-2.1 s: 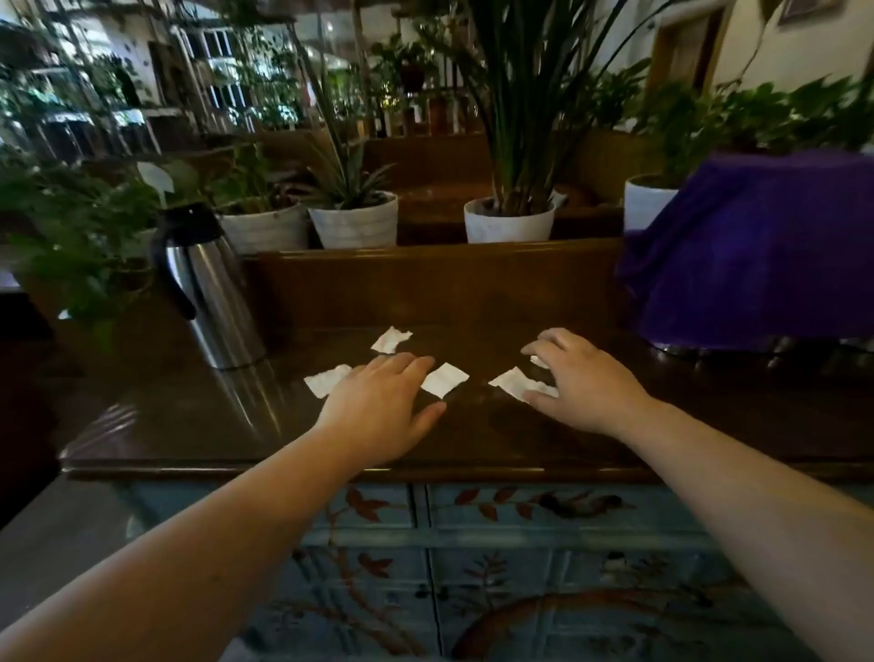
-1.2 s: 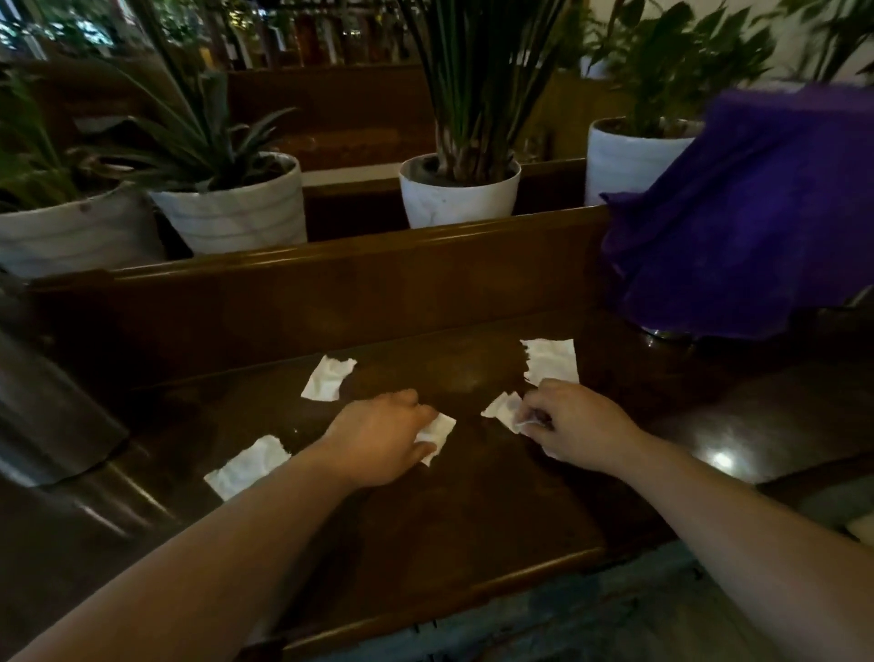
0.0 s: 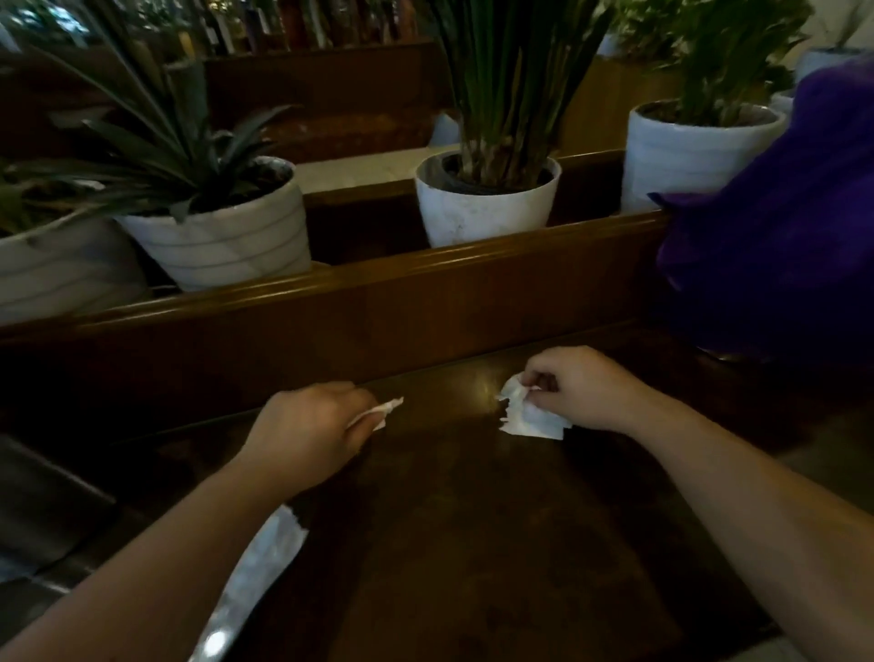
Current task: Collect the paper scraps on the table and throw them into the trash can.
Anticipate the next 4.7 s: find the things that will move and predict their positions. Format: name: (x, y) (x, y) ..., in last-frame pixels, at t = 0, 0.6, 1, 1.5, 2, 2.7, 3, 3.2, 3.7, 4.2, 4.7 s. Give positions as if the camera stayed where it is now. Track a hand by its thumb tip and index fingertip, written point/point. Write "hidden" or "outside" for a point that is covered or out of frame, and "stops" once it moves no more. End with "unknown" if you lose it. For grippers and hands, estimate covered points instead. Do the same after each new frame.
white paper scrap: (381, 411) (355, 427) (280, 495) (276, 548) (456, 500) outside outside outside outside hidden hidden
white paper scrap: (515, 392) (409, 410) (361, 437) (333, 491) (499, 480) hidden hidden hidden hidden hidden hidden
white paper scrap: (535, 420) (429, 438) (388, 469) (368, 520) (525, 522) outside outside outside outside hidden hidden
left hand: (381, 416)/(381, 410) (350, 433)/(354, 413) (272, 493)/(278, 476) (262, 566)/(261, 537) (452, 525)/(447, 509) outside outside outside outside outside outside
right hand: (523, 394)/(515, 385) (417, 411)/(410, 405) (370, 440)/(363, 431) (343, 494)/(337, 488) (508, 487)/(500, 477) outside outside outside outside outside outside

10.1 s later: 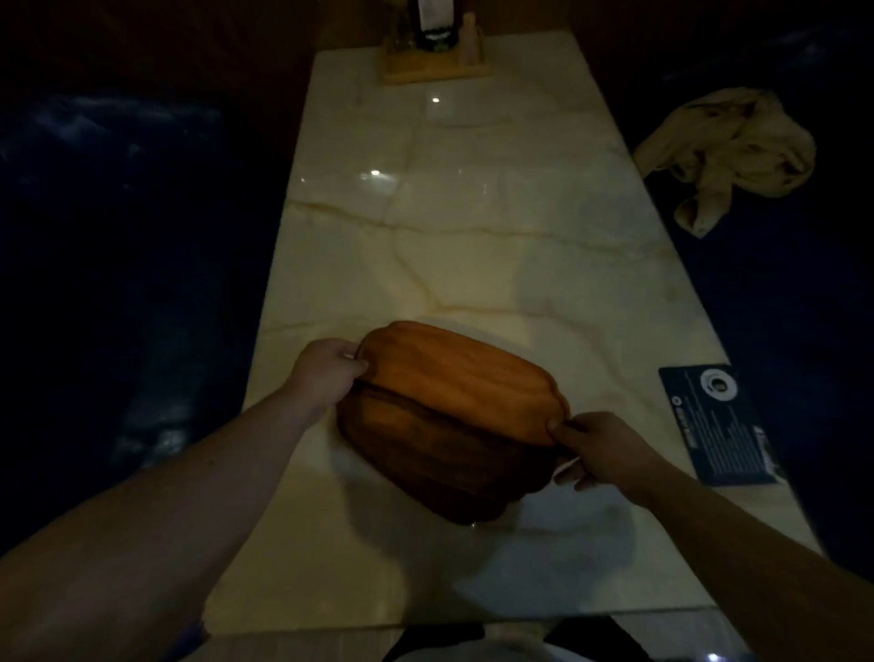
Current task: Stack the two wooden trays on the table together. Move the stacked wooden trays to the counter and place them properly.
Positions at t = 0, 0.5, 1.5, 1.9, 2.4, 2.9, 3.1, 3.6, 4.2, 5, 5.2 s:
wooden tray with dark stripe: (457, 410) (433, 427) (433, 427) (446, 371) (333, 424) hidden hidden hidden hidden hidden hidden
left hand: (370, 360)/(372, 352) (368, 372)/(370, 373) (364, 375)/(362, 380) (331, 366)/(338, 356) (76, 615)/(149, 597) unknown
right hand: (547, 421)/(550, 447) (514, 457)/(516, 483) (510, 444)/(521, 462) (549, 334)/(543, 349) (459, 275)/(471, 321) unknown

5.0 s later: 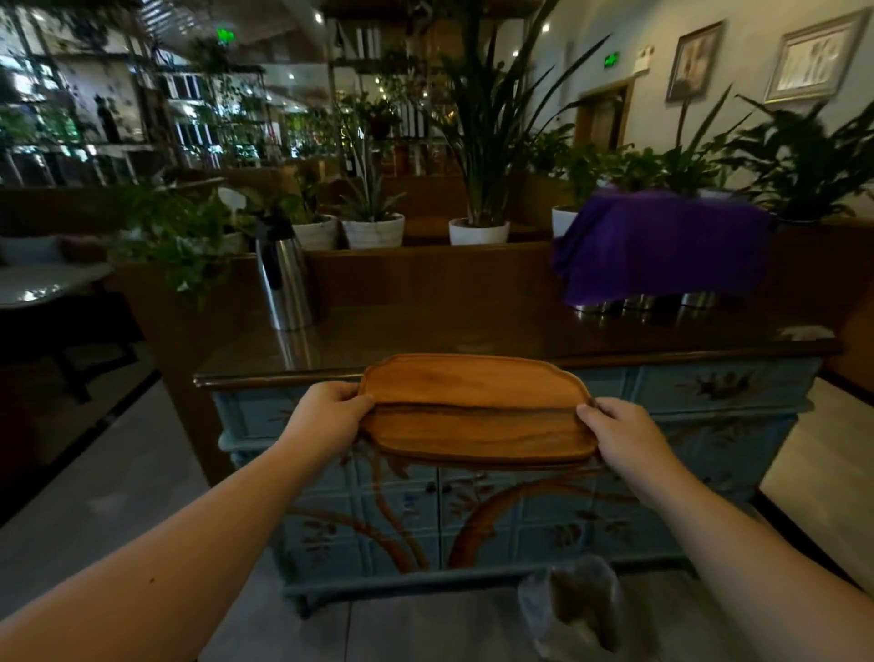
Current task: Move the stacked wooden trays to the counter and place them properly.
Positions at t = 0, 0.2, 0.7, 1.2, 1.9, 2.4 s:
wooden tray with dark stripe: (478, 408) (470, 368) (466, 315) (443, 309) (435, 310) (435, 310)
left hand: (373, 391)/(387, 401) (388, 356)/(396, 363) (407, 320)/(411, 322) (395, 309)/(397, 311) stops
right hand: (578, 402)/(576, 435) (550, 359)/(544, 384) (515, 301)/(515, 315) (486, 301)/(486, 308) (474, 303)/(475, 306) (472, 304)/(477, 312)

